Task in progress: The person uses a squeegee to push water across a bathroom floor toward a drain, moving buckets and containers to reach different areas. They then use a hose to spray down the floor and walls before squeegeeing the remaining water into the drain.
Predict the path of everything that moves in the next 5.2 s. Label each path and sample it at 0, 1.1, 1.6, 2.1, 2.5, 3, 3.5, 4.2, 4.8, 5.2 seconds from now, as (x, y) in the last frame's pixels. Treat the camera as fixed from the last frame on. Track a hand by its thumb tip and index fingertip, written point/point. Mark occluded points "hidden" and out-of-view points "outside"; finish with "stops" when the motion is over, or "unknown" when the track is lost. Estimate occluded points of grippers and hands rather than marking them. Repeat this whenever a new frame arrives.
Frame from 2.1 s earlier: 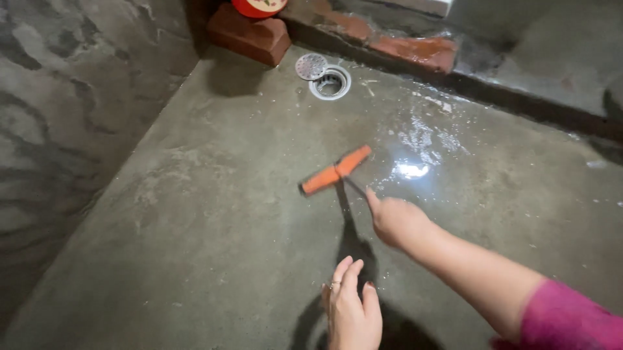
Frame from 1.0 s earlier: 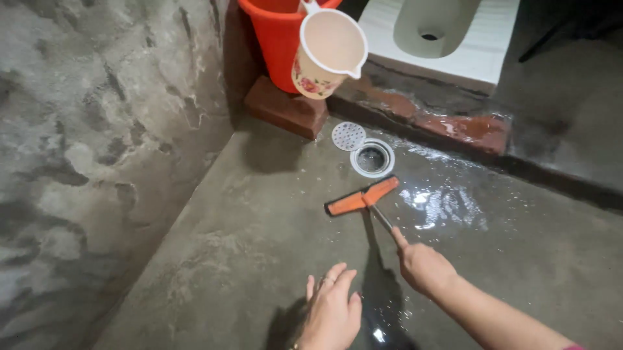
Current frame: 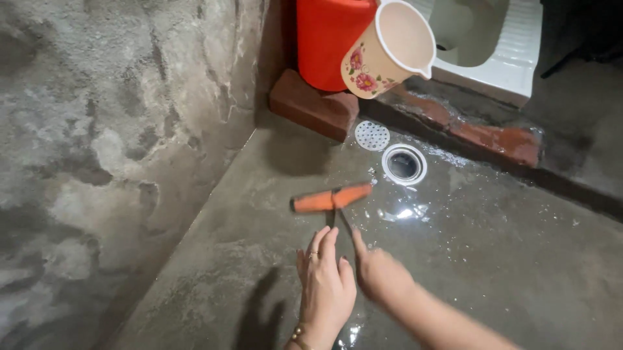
small orange hand squeegee: (337, 205) (305, 185) (443, 184) (485, 227) (496, 277) (520, 265) (541, 262) (532, 285) (585, 244) (615, 288)
left hand: (344, 258)/(333, 229) (340, 251)/(328, 218) (421, 301)/(412, 261) (443, 314)/(434, 271) (449, 322)/(443, 279) (447, 329)/(444, 287) outside/(444, 305) outside/(500, 321) (573, 308)/(553, 282) outside/(577, 328)
right hand: (358, 263)/(362, 226) (341, 233)/(330, 200) (456, 232)/(456, 211) (502, 275)/(502, 251) (521, 341)/(522, 310) (543, 312)/(539, 283) (562, 316)/(562, 289) outside/(535, 311) (535, 278)/(535, 262) (582, 335)/(581, 318)

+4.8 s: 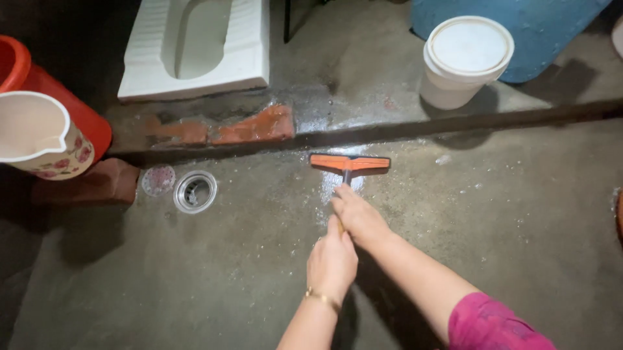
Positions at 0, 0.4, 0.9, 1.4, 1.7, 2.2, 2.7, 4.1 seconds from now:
small orange hand squeegee: (349, 169) (390, 191) (425, 205) (470, 227) (501, 180) (544, 202) (558, 224) (472, 178)
left hand: (346, 239)/(334, 222) (402, 272)/(378, 245) (432, 294)/(407, 262) (455, 316)/(433, 285) (487, 239)/(474, 228) (525, 265)/(515, 250) (531, 299)/(516, 269) (453, 237)/(445, 232)
right hand: (340, 218)/(334, 204) (384, 248)/(380, 233) (412, 260)/(410, 246) (447, 287)/(446, 268) (471, 220)/(469, 206) (506, 247)/(504, 230) (521, 270)/(524, 249) (443, 211)/(438, 205)

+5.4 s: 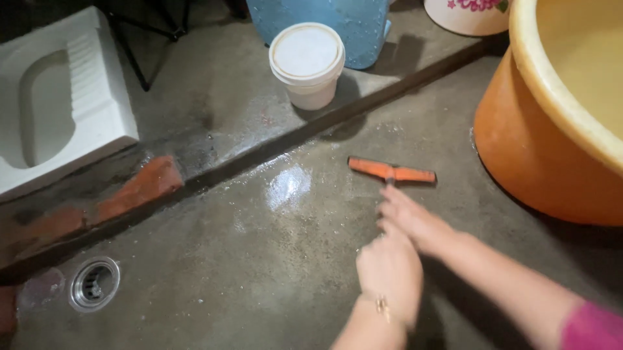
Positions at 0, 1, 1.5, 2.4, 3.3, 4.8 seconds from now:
small orange hand squeegee: (391, 176) (405, 167) (366, 191) (324, 219) (282, 209) (319, 209)
left hand: (397, 242)/(382, 227) (403, 229)/(389, 216) (384, 266)/(361, 247) (346, 291)/(325, 276) (308, 283)/(288, 269) (339, 272)/(324, 263)
right hand: (386, 224)/(384, 214) (392, 216)/(388, 205) (367, 248)/(362, 236) (334, 270)/(328, 260) (301, 263)/(297, 253) (325, 255)/(319, 243)

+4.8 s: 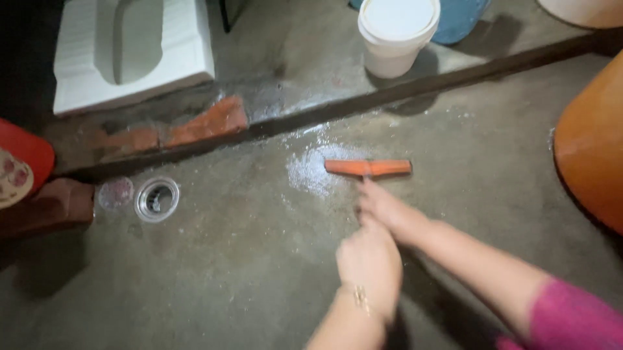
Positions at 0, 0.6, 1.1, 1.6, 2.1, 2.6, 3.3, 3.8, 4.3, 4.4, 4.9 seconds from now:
small orange hand squeegee: (367, 172) (428, 166) (475, 191) (412, 204) (354, 173) (304, 172) (264, 209) (231, 203) (412, 184) (397, 164) (492, 196)
left hand: (376, 235)/(362, 223) (456, 237)/(429, 214) (446, 313)/(435, 279) (321, 270)/(308, 219) (285, 265)/(267, 216) (242, 284)/(222, 238) (205, 290)/(184, 245) (210, 288)/(201, 248) (257, 305)/(253, 264) (280, 300)/(278, 261) (379, 294)/(368, 245)
right hand: (363, 218)/(358, 206) (453, 210)/(447, 200) (546, 245)/(535, 227) (461, 254)/(462, 232) (390, 219)/(392, 203) (346, 209)/(349, 198) (314, 245)/(314, 223) (290, 226)/(287, 209) (478, 234)/(475, 209) (445, 209)/(445, 191) (566, 254)/(561, 232)

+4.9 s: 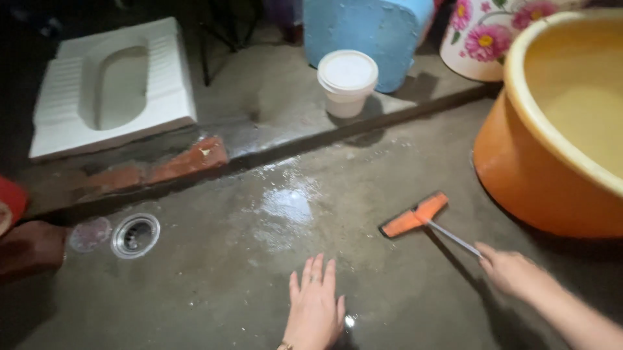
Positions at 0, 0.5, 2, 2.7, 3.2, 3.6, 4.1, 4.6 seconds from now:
small orange hand squeegee: (424, 220) (445, 192) hidden hidden hidden hidden hidden hidden
left hand: (341, 301)/(330, 259) (445, 296)/(428, 250) (370, 280)/(353, 230) unknown
right hand: (480, 259)/(476, 243) (464, 189)/(462, 192) (412, 213)/(392, 170) unknown

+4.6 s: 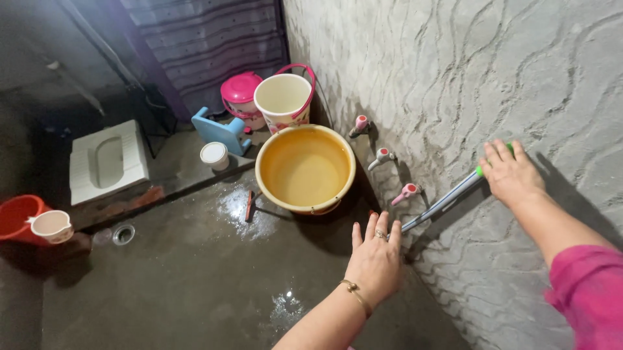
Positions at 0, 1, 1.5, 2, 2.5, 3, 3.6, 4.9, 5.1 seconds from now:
long-handled red floor squeegee with green grip: (443, 202) (384, 249) (232, 319) (227, 345) (210, 310) outside outside outside outside
left hand: (395, 261)/(394, 223) (371, 290)/(363, 251) outside outside outside outside outside outside outside
right hand: (492, 174)/(481, 157) (442, 248)/(436, 245) outside outside (237, 344)/(237, 348) outside outside outside outside

